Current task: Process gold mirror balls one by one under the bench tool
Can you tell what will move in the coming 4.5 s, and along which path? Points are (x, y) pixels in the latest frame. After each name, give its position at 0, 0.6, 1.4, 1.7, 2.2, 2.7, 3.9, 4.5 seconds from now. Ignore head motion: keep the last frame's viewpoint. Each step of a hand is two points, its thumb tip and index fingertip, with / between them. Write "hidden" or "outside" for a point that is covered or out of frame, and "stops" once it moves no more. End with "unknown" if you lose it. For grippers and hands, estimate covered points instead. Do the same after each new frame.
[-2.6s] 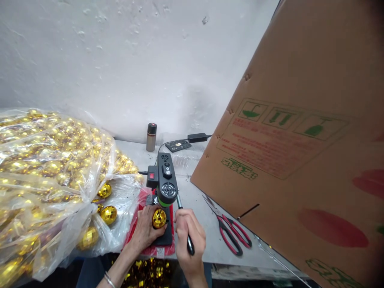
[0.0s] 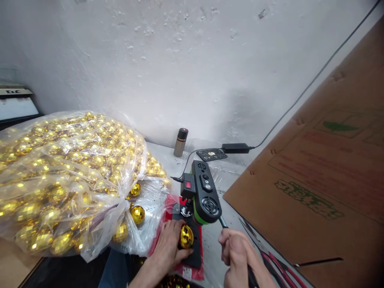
gold mirror ball: (186, 236) (183, 256) hidden hidden hidden hidden hidden hidden
gold mirror ball: (137, 214) (150, 216) (181, 230) (184, 231) (177, 227) (186, 231) (188, 234) (188, 234)
drill press lever with black grip: (247, 270) (236, 279) (237, 280) (238, 282) (241, 280) (242, 281) outside (230, 287)
left hand: (190, 259)/(187, 226) (149, 221)/(152, 206) (182, 238)/(180, 219) (182, 243)/(184, 222) (179, 236)/(177, 220) (183, 241)/(184, 221) (187, 245)/(187, 224) (187, 245)/(186, 225)
right hand: (230, 238)/(218, 250) (225, 248)/(216, 266) (227, 250)/(216, 262) (226, 250)/(215, 265) (228, 246)/(218, 262) (228, 246)/(218, 258) (223, 260)/(207, 264) (224, 260)/(210, 269)

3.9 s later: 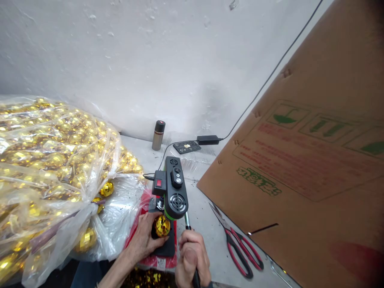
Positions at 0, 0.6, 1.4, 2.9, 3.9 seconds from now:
gold mirror ball: (107, 189) (107, 189) (107, 189) (143, 211) (158, 224)
drill press lever with black grip: (195, 272) (195, 271) (188, 267) (200, 264) (201, 264)
left hand: (162, 236)/(162, 216) (163, 235)/(162, 216) (163, 235)/(162, 216) (146, 202)/(148, 197) (161, 227)/(157, 210)
right hand: (190, 247)/(176, 254) (191, 247)/(179, 258) (187, 250)/(174, 255) (194, 235)/(181, 249) (192, 235)/(182, 250)

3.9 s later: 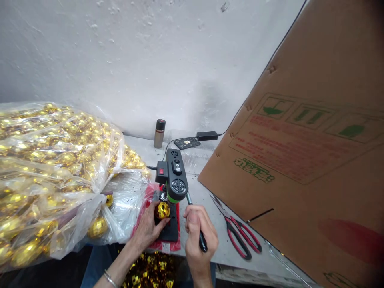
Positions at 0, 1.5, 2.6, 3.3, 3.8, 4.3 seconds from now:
gold mirror ball: (163, 210) (165, 211) (166, 212) (155, 267) hidden hidden
drill press lever with black grip: (200, 235) (195, 245) (181, 237) (198, 237) stops
left hand: (165, 216)/(161, 202) (168, 223)/(165, 207) (170, 221)/(165, 206) (136, 216)/(136, 202) (115, 197)/(119, 192) unknown
right hand: (192, 213)/(183, 226) (191, 226)/(179, 232) (183, 229)/(174, 233) (191, 214)/(183, 227) (191, 216)/(182, 228) (192, 213)/(183, 226)

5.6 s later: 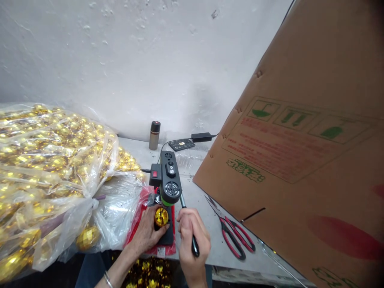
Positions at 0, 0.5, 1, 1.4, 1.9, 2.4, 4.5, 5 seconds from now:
drill press lever with black grip: (193, 240) (188, 247) (189, 248) (189, 248) (189, 248) (177, 242) (194, 219) (194, 219)
large clear plastic bag of gold balls: (56, 181) (56, 181) (56, 181) (56, 181) (56, 181) (56, 181) (15, 170) (25, 175)
right hand: (185, 217)/(177, 230) (184, 226)/(173, 236) (184, 227)/(173, 237) (184, 228)/(173, 237) (185, 227)/(175, 238) (176, 232)/(167, 238) (64, 213)/(71, 198) (75, 230)/(88, 204)

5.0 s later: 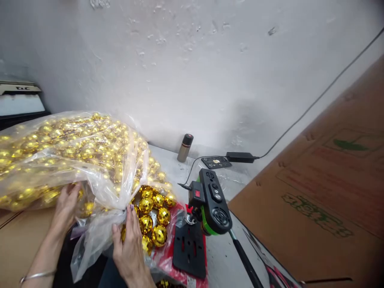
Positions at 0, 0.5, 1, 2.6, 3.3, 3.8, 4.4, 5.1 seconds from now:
gold mirror ball: hidden hidden hidden (154, 212) (178, 280) (187, 264) (181, 243) (191, 242)
large clear plastic bag of gold balls: (87, 170) (80, 173) (110, 173) stops
right hand: (114, 228)/(125, 206) (138, 201)/(148, 187) (149, 223)/(158, 198) outside outside/(185, 266) unknown

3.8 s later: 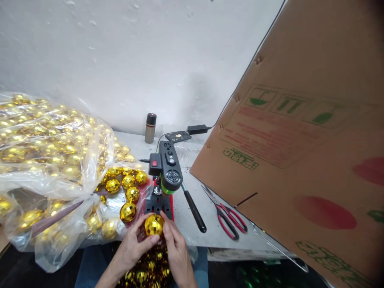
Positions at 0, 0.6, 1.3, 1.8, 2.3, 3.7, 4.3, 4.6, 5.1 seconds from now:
gold mirror ball: (154, 226) (149, 212) (159, 209) (160, 208) (161, 208) (161, 206) (151, 243) hidden hidden
gold mirror ball: (128, 212) (128, 212) (128, 212) (128, 212) (128, 212) (128, 212) (128, 212) (132, 206) (141, 200)
drill press lever with black grip: (195, 211) (195, 211) (195, 211) (193, 227) (190, 233) (183, 230) (193, 224) stops
left hand: (157, 234)/(155, 215) (150, 209)/(147, 203) (161, 214)/(158, 199) (162, 216)/(161, 199) (161, 217)/(161, 201) (162, 215)/(161, 199) (138, 223)/(139, 205) (130, 213)/(133, 199) (143, 200)/(142, 193)

